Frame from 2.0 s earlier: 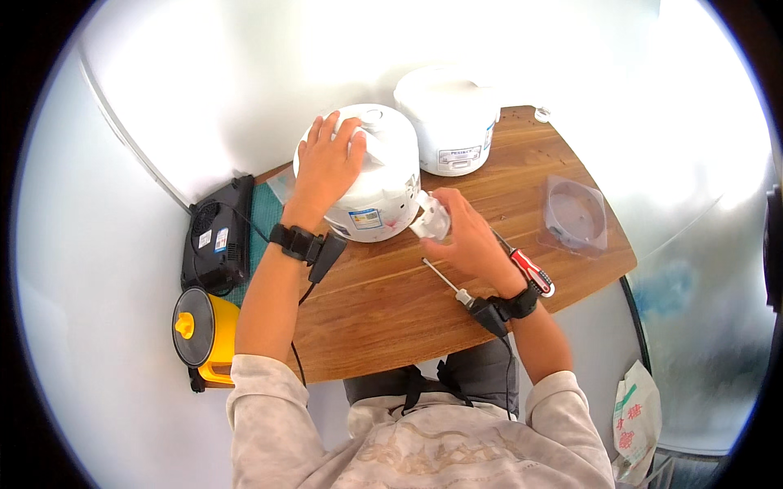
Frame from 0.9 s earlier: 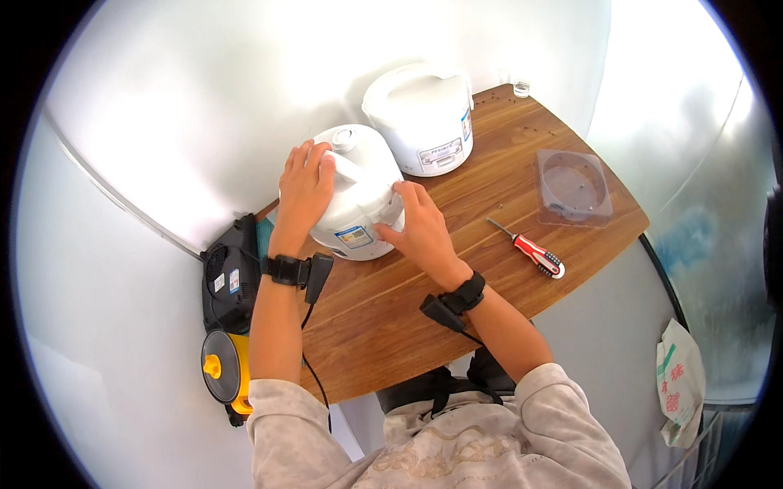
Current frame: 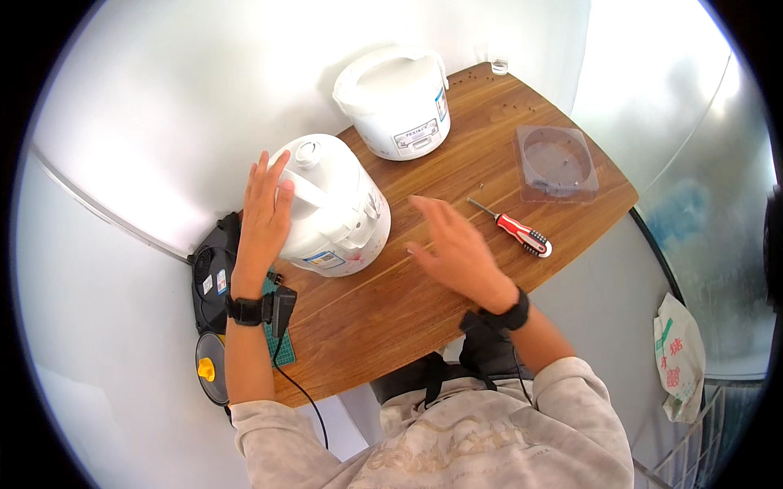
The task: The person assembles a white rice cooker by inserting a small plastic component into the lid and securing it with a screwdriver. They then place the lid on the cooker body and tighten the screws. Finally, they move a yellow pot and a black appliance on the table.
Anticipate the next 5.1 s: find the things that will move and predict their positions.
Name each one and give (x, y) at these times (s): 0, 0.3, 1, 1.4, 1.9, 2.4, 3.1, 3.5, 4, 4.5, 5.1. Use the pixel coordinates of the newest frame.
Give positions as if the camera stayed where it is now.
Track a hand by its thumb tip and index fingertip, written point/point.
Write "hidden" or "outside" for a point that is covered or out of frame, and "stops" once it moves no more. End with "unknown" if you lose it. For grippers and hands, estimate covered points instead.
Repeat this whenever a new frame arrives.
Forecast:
white rice cooker with pink flower print: (330, 205) (326, 203) (320, 203) stops
small dark screw: (482, 185) (482, 185) hidden hidden (362, 224) (363, 223) (362, 223) (362, 224) (362, 223) hidden hidden
left hand: (286, 181)/(287, 158) (331, 216)/(316, 176) (345, 234)/(346, 195) (344, 233)/(344, 193) (348, 230)/(348, 193) (351, 235)/(350, 192) (353, 236)/(349, 192) (352, 237)/(348, 193) (352, 236)/(350, 192) (350, 235)/(349, 193) (354, 226)/(352, 191)
right hand: (411, 243)/(417, 200) (508, 218)/(510, 211) (489, 188)/(490, 188) (378, 235)/(380, 226) (366, 232)/(374, 221) (366, 227)/(374, 219) (365, 229)/(375, 221) (363, 232)/(372, 222) (368, 229)/(368, 220) (365, 221)/(373, 212) (366, 220)/(369, 223)

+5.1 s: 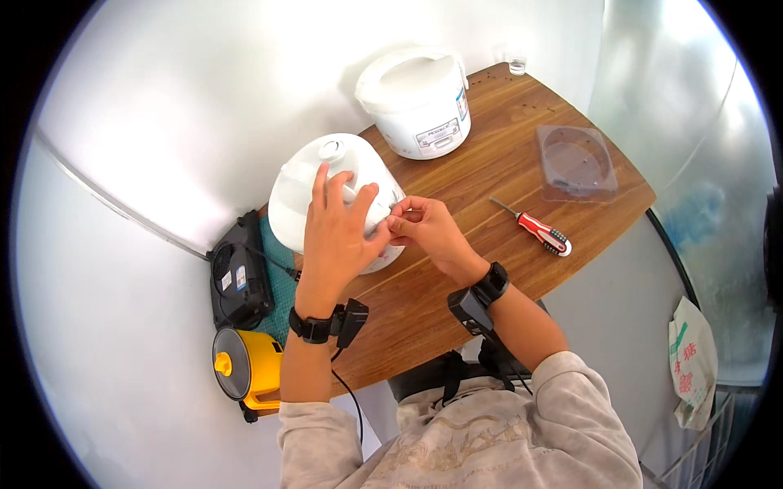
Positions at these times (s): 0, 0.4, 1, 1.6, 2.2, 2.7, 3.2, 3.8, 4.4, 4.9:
grey-handled screwdriver: (479, 276) (479, 276) (479, 276) (476, 270) (461, 252) (461, 248) (462, 244) (450, 262) (438, 278) (453, 237)
right hand: (389, 218)/(391, 221) (428, 233)/(431, 226) (548, 230)/(559, 211) (474, 283)/(481, 267) (462, 272)/(464, 254) (469, 268)/(463, 250) (472, 260)/(463, 247) (448, 284)/(447, 255) (440, 278)/(426, 282) (468, 257)/(452, 234)

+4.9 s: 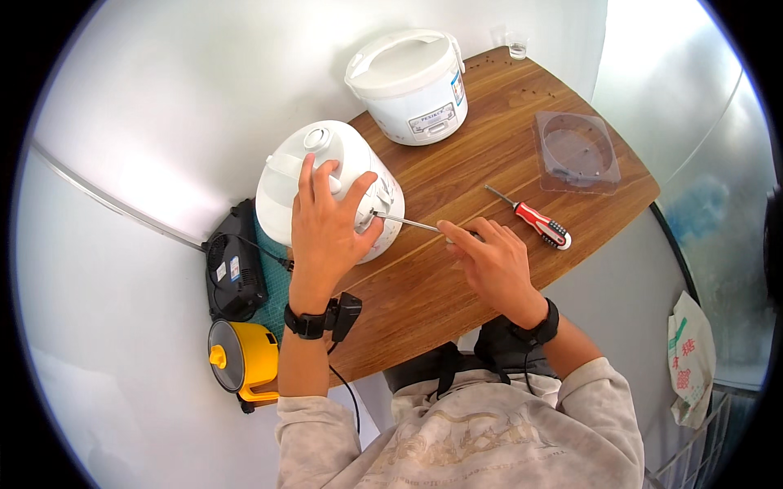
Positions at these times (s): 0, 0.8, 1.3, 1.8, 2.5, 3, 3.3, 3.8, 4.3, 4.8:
grey-handled screwdriver: (443, 231) (439, 213) (414, 278) (441, 259) (440, 224) (440, 212) (436, 259) (423, 272) (442, 232) (443, 214)
right hand: (462, 249)/(445, 225) (468, 232)/(445, 208) (419, 266)/(395, 276) (439, 264)/(431, 259) (466, 245)/(442, 219) (468, 230)/(446, 207) (433, 265)/(422, 252) (429, 264)/(407, 268) (453, 251)/(443, 228) (468, 233)/(445, 208)

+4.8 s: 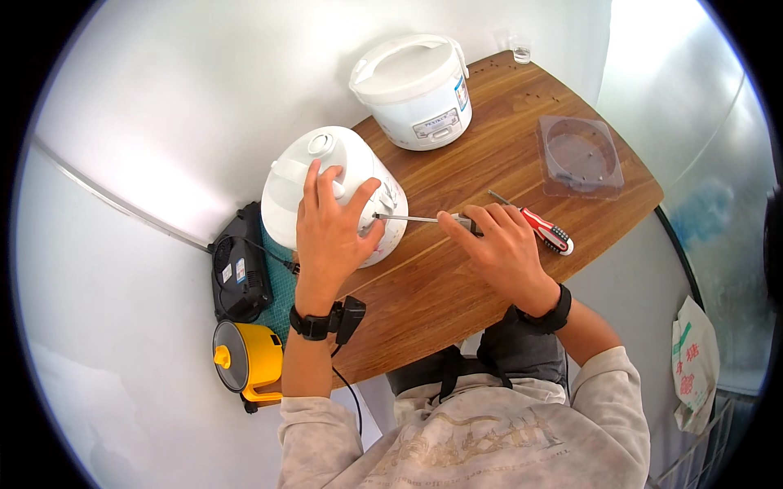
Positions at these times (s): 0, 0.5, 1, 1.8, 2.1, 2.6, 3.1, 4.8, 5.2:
grey-handled screwdriver: (445, 220) (445, 217) (440, 200) (437, 257) (439, 227) (440, 232) (418, 269) (420, 269) (434, 230)
right hand: (470, 239)/(447, 214) (468, 234)/(446, 212) (462, 207)/(442, 191) (433, 263)/(424, 252) (453, 245)/(442, 223) (450, 245)/(435, 226) (420, 254)/(399, 267) (421, 254)/(400, 267) (440, 244)/(433, 226)

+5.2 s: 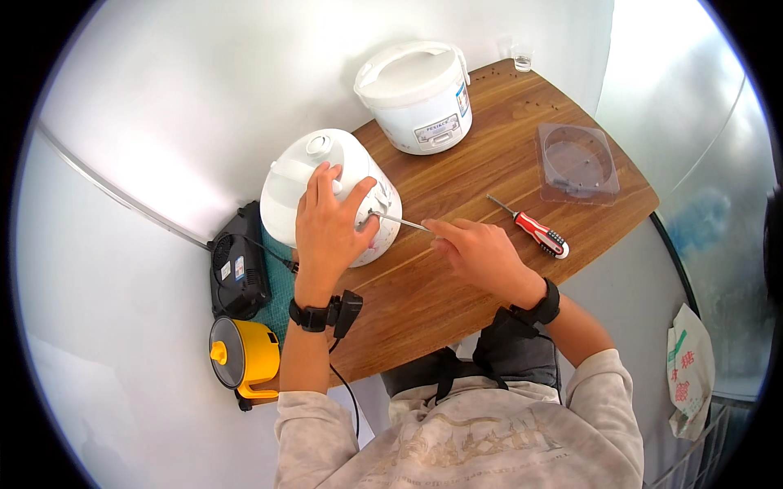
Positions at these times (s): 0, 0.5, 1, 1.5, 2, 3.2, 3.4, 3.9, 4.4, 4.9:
grey-handled screwdriver: (433, 231) (426, 248) (432, 244) (430, 230) (423, 251) (429, 234) (429, 228) (423, 258) (435, 254) (483, 247)
right hand: (439, 245)/(433, 227) (425, 253)/(417, 244) (430, 251)/(427, 235) (437, 244)/(429, 225) (420, 255)/(411, 252) (431, 246)/(428, 227) (433, 243)/(429, 223) (417, 247)/(404, 261) (433, 254)/(426, 257) (478, 251)/(486, 243)

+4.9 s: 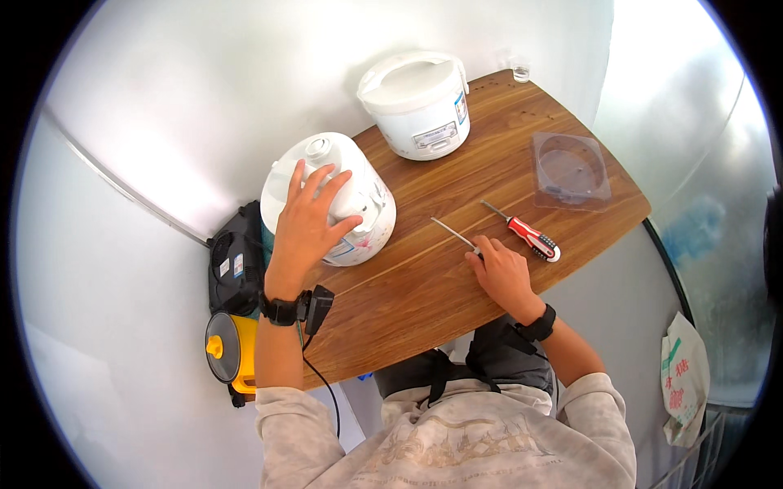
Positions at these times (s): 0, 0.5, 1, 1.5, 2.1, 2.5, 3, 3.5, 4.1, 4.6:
white rice cooker with pink flower print: (329, 199) (324, 203) (332, 201) (338, 172) (345, 156) stops
yellow electric pot with lid: (232, 351) (232, 351) (232, 351) (232, 351) (232, 351) (232, 351) (232, 351) (242, 349) (241, 350) (228, 335)
left hand: (354, 219)/(348, 178) (273, 246)/(258, 227) (341, 250)/(318, 244) (331, 215)/(321, 210) (327, 210)/(326, 209) (287, 277)/(286, 270) (218, 375)/(209, 373) (233, 380)/(248, 381) (231, 381)/(244, 380) (214, 377)/(225, 376)
right hand: (471, 254)/(479, 247) (487, 255)/(484, 232) (490, 265)/(486, 245) (493, 265)/(490, 246) (501, 263)/(497, 243) stops

